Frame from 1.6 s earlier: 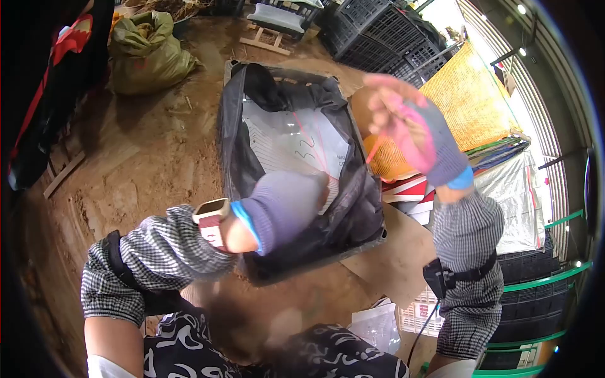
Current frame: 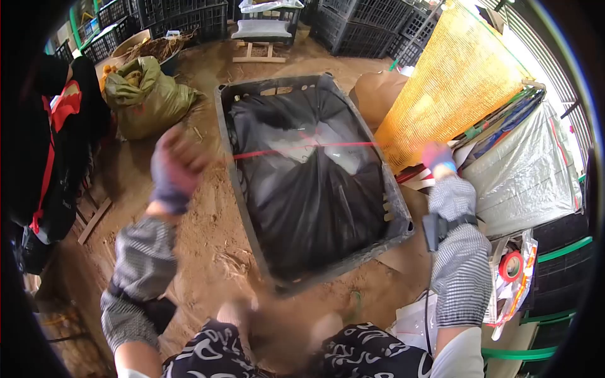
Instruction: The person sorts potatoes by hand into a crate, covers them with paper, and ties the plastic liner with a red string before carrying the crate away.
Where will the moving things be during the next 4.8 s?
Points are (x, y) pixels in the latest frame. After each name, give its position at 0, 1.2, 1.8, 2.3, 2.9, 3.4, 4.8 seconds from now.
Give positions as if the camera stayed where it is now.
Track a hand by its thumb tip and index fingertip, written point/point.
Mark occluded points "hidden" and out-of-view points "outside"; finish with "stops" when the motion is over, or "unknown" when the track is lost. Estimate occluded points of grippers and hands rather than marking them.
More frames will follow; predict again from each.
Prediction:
black plastic crate: (310, 181) (310, 181) (310, 181) (310, 181) (310, 181) (310, 181) (321, 163)
red string: (312, 146) (313, 123) (309, 125) (312, 131) (314, 147) (312, 156) (311, 156)
black plastic liner: (308, 180) (307, 183) (307, 183) (307, 183) (307, 183) (307, 183) (328, 153)
left hand: (173, 128)/(173, 147) (272, 114)/(293, 101) (298, 154)/(286, 109) (292, 160)/(302, 110) (301, 160)/(312, 150) (251, 136)/(252, 129) (290, 90)/(285, 95)
right hand: (419, 142)/(421, 144) (365, 137)/(357, 135) (320, 107)/(314, 107) (310, 137)/(308, 128) (311, 167)/(292, 143) (349, 175)/(357, 172) (365, 240)/(365, 242)

